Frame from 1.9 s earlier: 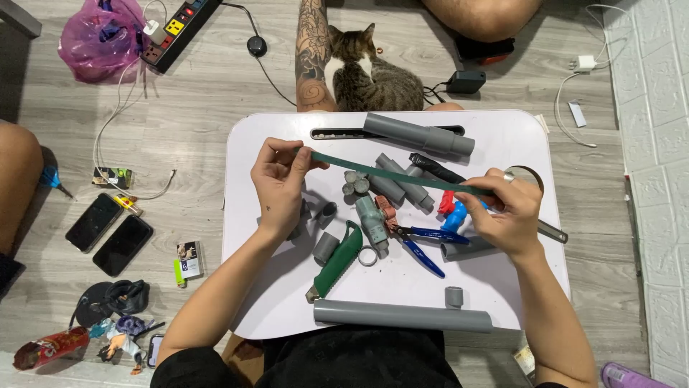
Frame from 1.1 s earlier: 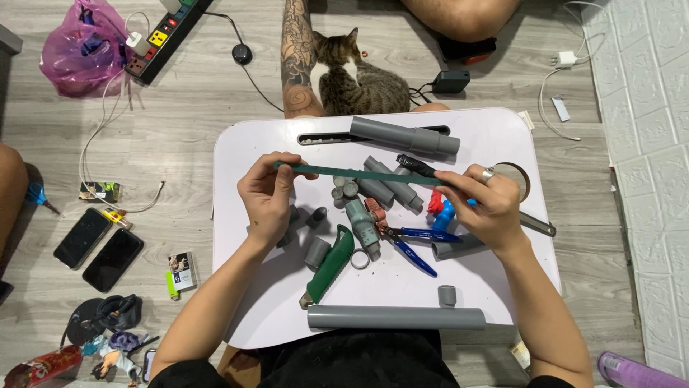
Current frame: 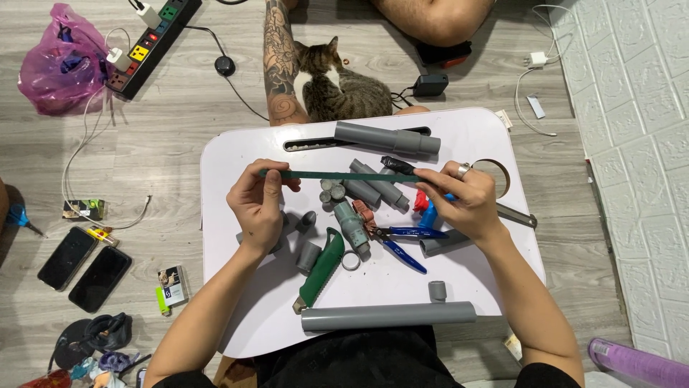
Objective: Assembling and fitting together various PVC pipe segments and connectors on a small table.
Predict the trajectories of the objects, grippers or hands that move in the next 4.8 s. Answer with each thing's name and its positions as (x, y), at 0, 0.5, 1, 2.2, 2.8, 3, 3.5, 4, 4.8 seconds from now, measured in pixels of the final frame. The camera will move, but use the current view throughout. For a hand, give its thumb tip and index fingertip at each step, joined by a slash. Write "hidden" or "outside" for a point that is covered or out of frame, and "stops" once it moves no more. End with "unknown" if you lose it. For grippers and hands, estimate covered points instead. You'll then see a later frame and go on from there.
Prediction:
green hacksaw blade: (352, 176) (353, 177) (387, 106) (528, 97) (537, 90) (435, 112) (500, 79) (461, 84) (427, 132)
long straight gray PVC pipe: (388, 316) (388, 316) (388, 316) (388, 310) (362, 191) (322, 157) (297, 173) (293, 179) (310, 170)
left hand: (275, 170)/(289, 168) (275, 171)/(287, 165) (305, 178)/(306, 164) (365, 333)/(376, 296) (331, 209)/(337, 174) (315, 174)/(303, 147) (300, 175)/(317, 167) (293, 202)/(306, 167) (289, 178)/(318, 160)
right hand: (419, 179)/(415, 173) (420, 180)/(419, 171) (457, 154)/(494, 125) (491, 141)/(483, 119) (507, 142)/(493, 118) (453, 170)/(433, 155) (473, 160)/(446, 157) (452, 161)/(428, 163) (443, 173)/(424, 173)

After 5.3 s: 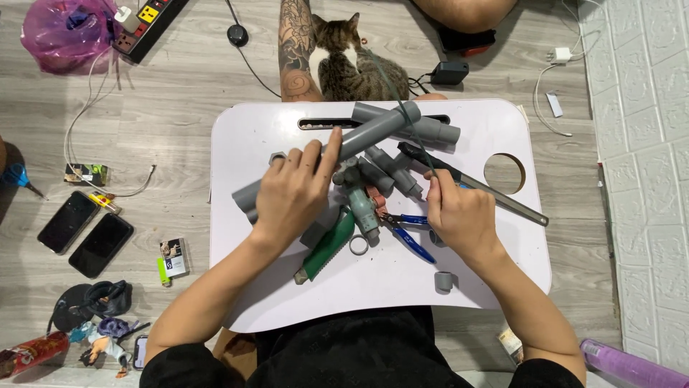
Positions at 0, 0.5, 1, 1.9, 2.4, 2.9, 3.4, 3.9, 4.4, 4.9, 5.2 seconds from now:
green hacksaw blade: (410, 125) (392, 136) (388, 156) (404, 166) (403, 167) (393, 155) (395, 162) (406, 171) (402, 172) (442, 143) (448, 120)
long straight gray PVC pipe: (328, 155) (323, 183) (334, 198) (333, 200) (334, 201) (336, 204) (334, 204) (336, 203) (335, 201) (337, 198) (348, 187)
left hand: (334, 155)/(339, 127) (335, 190)/(329, 157) (343, 203)/(352, 165) (343, 202)/(354, 166) (343, 204)/(357, 169) (334, 206)/(360, 171) (327, 209)/(359, 172) (329, 209)/(361, 172) (331, 204)/(357, 169) (349, 198)/(360, 163) (354, 194)/(346, 165)
right hand: (435, 178)/(431, 181) (427, 185)/(430, 190) (426, 211)/(411, 178) (438, 226)/(422, 187) (432, 216)/(415, 178) (428, 212)/(410, 177) (430, 217)/(414, 182) (440, 229)/(422, 193) (439, 225)/(420, 189) (458, 178)/(447, 147) (457, 169)/(457, 140)

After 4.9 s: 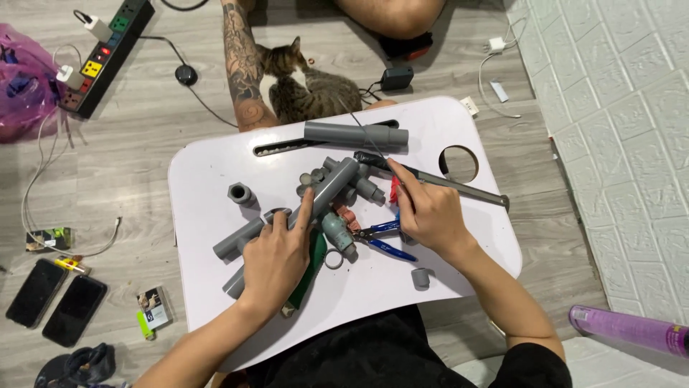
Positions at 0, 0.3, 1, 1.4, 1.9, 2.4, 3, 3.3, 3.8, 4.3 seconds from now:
green hacksaw blade: (382, 157) (383, 136) (319, 215) (310, 209) (298, 213) (307, 212) (317, 216) (323, 214) (324, 218) (337, 211)
long straight gray PVC pipe: (294, 226) (302, 214) (314, 224) (301, 217) (296, 216) (298, 218) (304, 224) (308, 223) (309, 225) (304, 219)
blue-handled cutting pliers: (383, 238) (383, 238) (383, 238) (383, 238) (383, 238) (384, 242) (439, 157) (437, 119) (417, 126) (417, 126)
left hand: (306, 223)/(309, 189) (309, 220)/(296, 193) (314, 225)/(313, 206) (303, 219)/(292, 201) (296, 215)/(282, 200) (301, 217)/(288, 202) (306, 223)/(294, 207) (309, 224)/(296, 204) (312, 225)/(305, 208) (301, 221)/(297, 197)
right hand: (403, 187)/(387, 161) (401, 179)/(395, 152) (371, 218)/(367, 221) (377, 214)/(392, 180) (380, 229)/(388, 208) (377, 233)/(373, 228) (437, 141)/(436, 138) (434, 110)/(431, 104) (449, 128)/(426, 131) (401, 192)/(391, 188)

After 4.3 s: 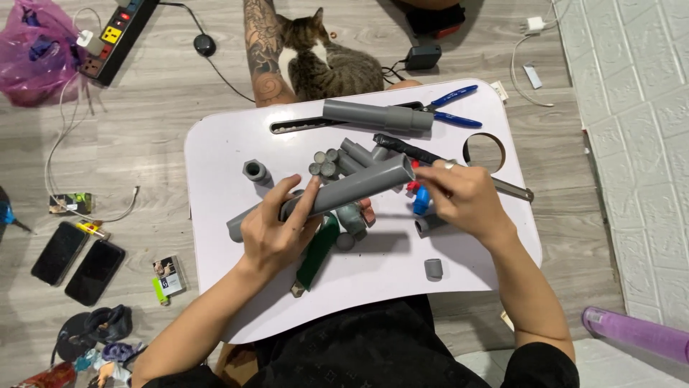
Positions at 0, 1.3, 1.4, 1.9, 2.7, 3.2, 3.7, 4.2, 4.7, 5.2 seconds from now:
green hacksaw blade: (355, 194) (349, 135) (347, 136) (347, 134) (342, 130) (344, 128) (362, 149) (343, 132) (334, 129) (346, 133)
long straight gray PVC pipe: (321, 200) (297, 186) (293, 184) (291, 183) (285, 184) (284, 187) (304, 196) (288, 185) (270, 179) (286, 191)
left hand: (318, 202)/(315, 177) (298, 187)/(294, 166) (297, 186)/(290, 163) (296, 187)/(287, 163) (291, 187)/(285, 162) (292, 188)/(286, 161) (307, 199)/(304, 171) (291, 190)/(287, 161) (278, 184)/(266, 152) (293, 197)/(285, 165)
right hand: (423, 178)/(413, 173) (408, 188)/(384, 166) (405, 191)/(382, 170) (400, 196)/(380, 172) (398, 196)/(377, 171) (398, 198)/(375, 170) (395, 195)/(374, 166) (396, 194)/(373, 166) stops

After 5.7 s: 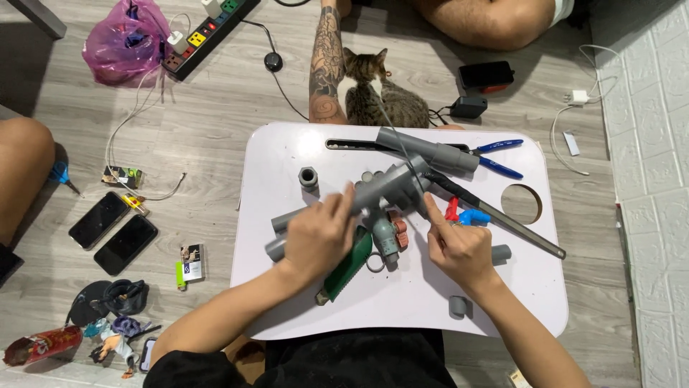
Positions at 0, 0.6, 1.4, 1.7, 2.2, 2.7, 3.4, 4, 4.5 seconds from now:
green hacksaw blade: (406, 154) (411, 166) (454, 141) (456, 136) (450, 133) (444, 138) (445, 146) (434, 150) (431, 135)
long straight gray PVC pipe: (349, 207) (350, 203) (339, 204) (333, 203) (335, 202) (335, 208) (334, 206) (335, 208) (322, 199)
left hand: (351, 214)/(353, 182) (346, 205)/(352, 179) (335, 204)/(339, 180) (338, 206)/(343, 177) (350, 202)/(348, 176) (352, 206)/(351, 184) (349, 206)/(345, 186) (349, 210)/(345, 184) (336, 198)/(329, 171)
right hand: (440, 220)/(423, 193) (441, 222)/(435, 193) (453, 209)/(442, 202) (454, 206)/(442, 195) (439, 213)/(438, 202) (436, 214)/(435, 203) (453, 214)/(434, 203) (449, 216)/(436, 203) (444, 215)/(448, 196)

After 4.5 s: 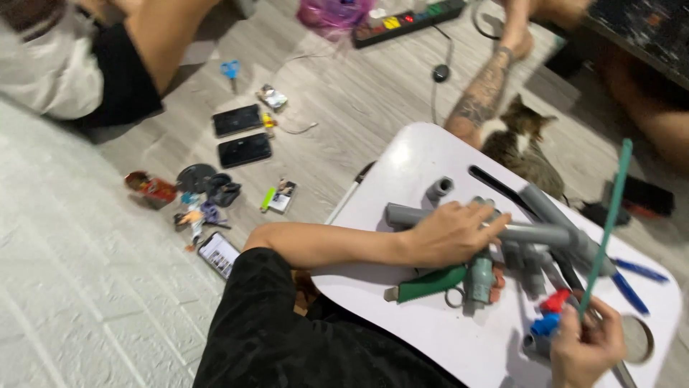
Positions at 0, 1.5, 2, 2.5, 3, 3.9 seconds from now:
green hacksaw blade: (606, 235) (550, 234) (553, 256) (558, 243) (556, 261) (538, 288)
long straight gray PVC pipe: (479, 225) (475, 220) (472, 224) (470, 218) (474, 227) (486, 200)
left hand: (493, 232)/(506, 208) (502, 231)/(501, 203) (484, 233)/(495, 203) (482, 228)/(485, 194) (493, 237)/(504, 208) (471, 206)/(499, 175)
right hand: (569, 311)/(585, 297) (554, 321)/(558, 285) (551, 312)/(561, 280) (548, 315)/(562, 279) (559, 321)/(563, 292) (548, 325)/(547, 314)

